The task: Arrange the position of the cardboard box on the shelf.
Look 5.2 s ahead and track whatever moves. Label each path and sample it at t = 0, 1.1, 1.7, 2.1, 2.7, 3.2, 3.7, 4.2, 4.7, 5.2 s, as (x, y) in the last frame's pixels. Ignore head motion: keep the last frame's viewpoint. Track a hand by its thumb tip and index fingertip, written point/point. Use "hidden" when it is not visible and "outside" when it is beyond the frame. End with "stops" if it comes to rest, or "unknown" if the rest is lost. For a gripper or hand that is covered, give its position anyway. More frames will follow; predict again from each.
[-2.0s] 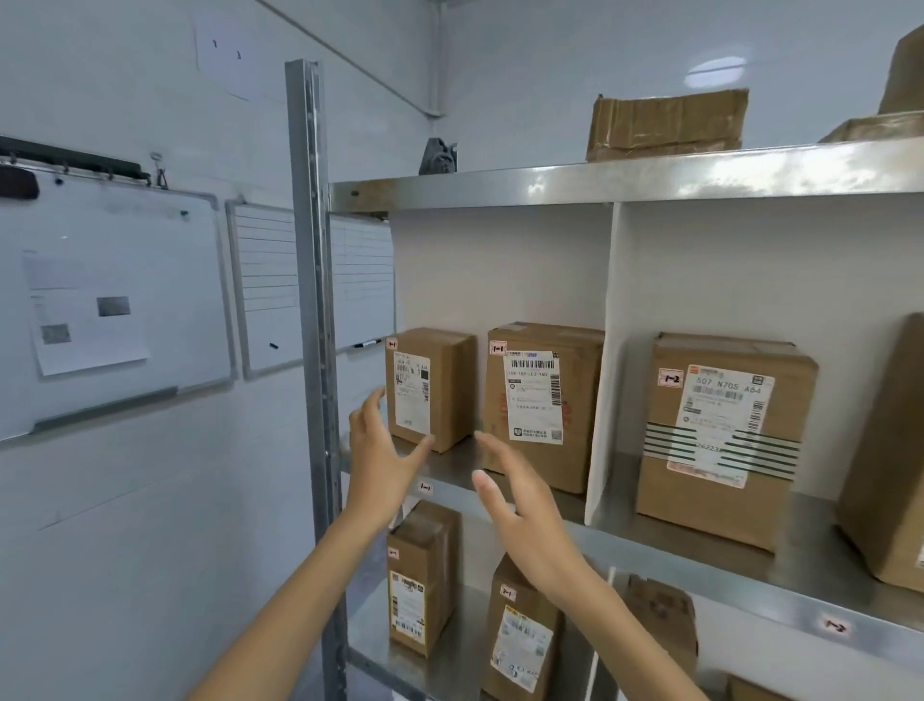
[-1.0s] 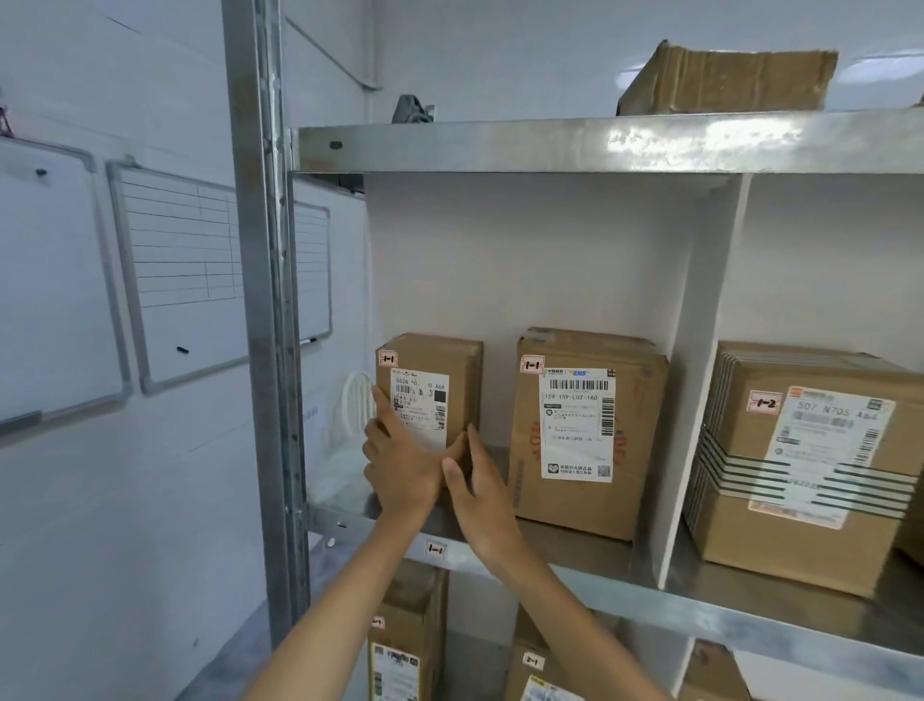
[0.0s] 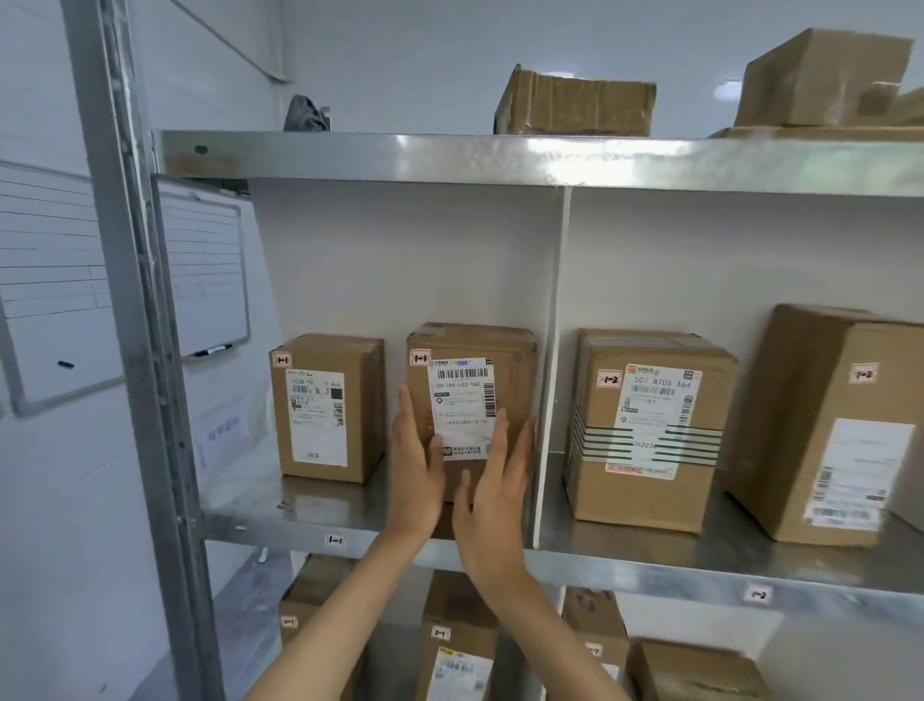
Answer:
cardboard box with green striped tape: (647, 428) (647, 428) (631, 419) (614, 418) stops
left hand: (445, 429)/(405, 381) (708, 462)/(660, 405) (659, 474)/(592, 432) (752, 454)/(716, 403) outside outside outside outside outside outside
right hand: (463, 466)/(506, 408) (805, 530)/(797, 453) (698, 517)/(721, 447) (810, 515)/(823, 448) outside outside outside outside outside outside

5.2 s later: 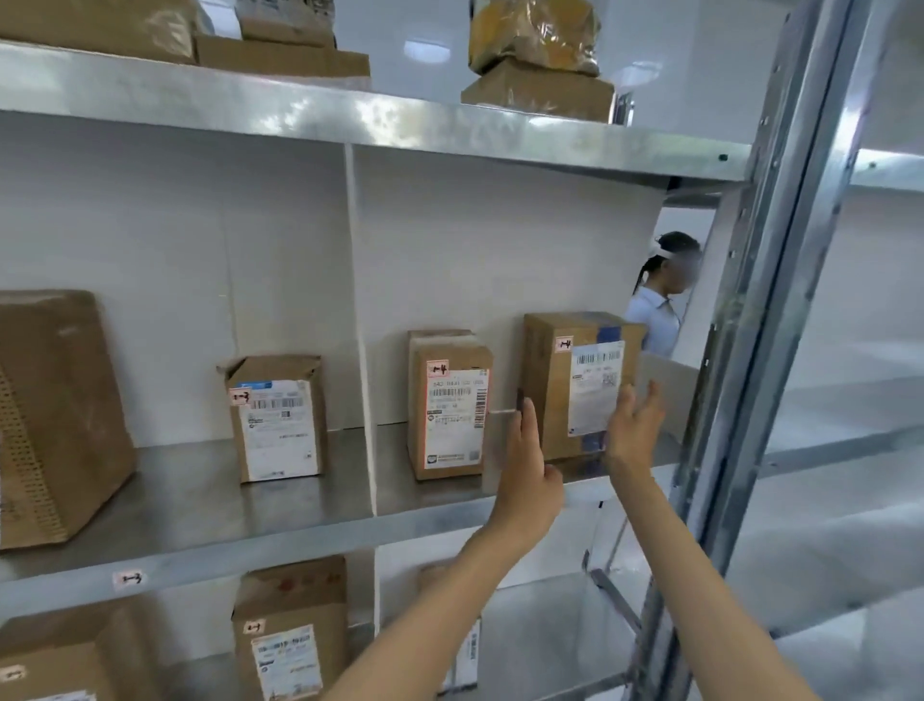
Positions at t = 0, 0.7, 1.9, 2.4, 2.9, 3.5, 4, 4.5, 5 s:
small narrow box with white taped end: (455, 636) (455, 636) (453, 607) (447, 603) (435, 638) stops
cardboard box marked 7022: (72, 658) (72, 658) (72, 658) (72, 658) (72, 658) (72, 658) (72, 658) (63, 698) (82, 695)
left hand: (549, 461)/(527, 392) (552, 451)/(526, 399) (468, 665)/(419, 610) (462, 647)/(423, 605) outside/(385, 682) outside outside outside outside
right hand: (624, 386)/(639, 378) (615, 400)/(632, 381) (465, 614)/(475, 594) (470, 618)/(487, 594) outside/(438, 666) outside outside (42, 649)/(57, 616) (97, 638)/(102, 608)

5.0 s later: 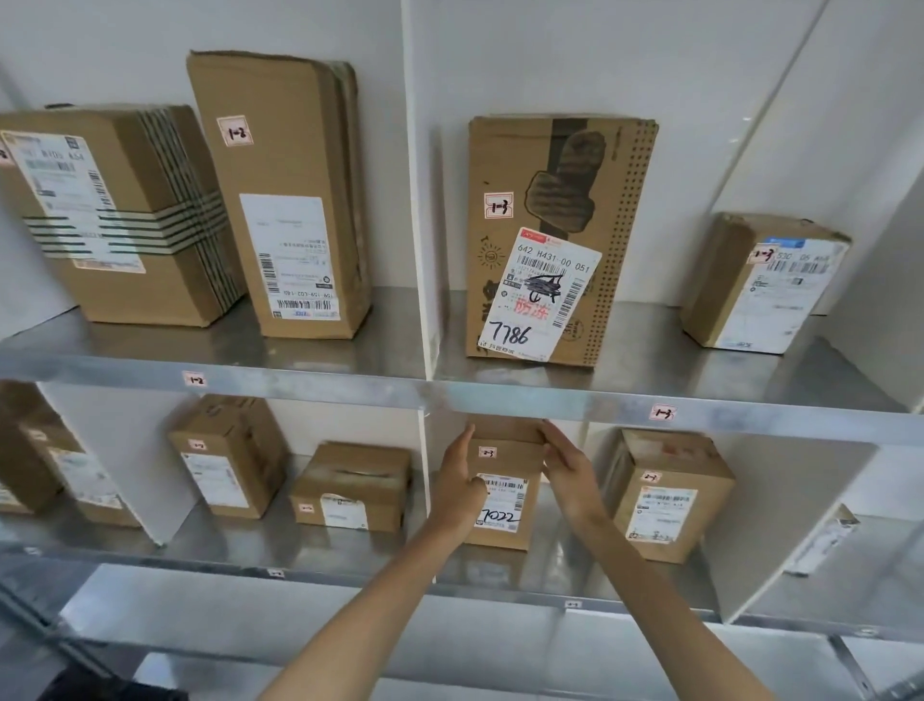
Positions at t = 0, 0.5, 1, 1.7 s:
left hand: (474, 486)/(478, 418) (493, 482)/(487, 423) (423, 555)/(435, 510) (234, 491)/(237, 464)
right hand: (545, 449)/(536, 427) (556, 461)/(553, 437) (462, 531)/(442, 519) (320, 499)/(327, 493)

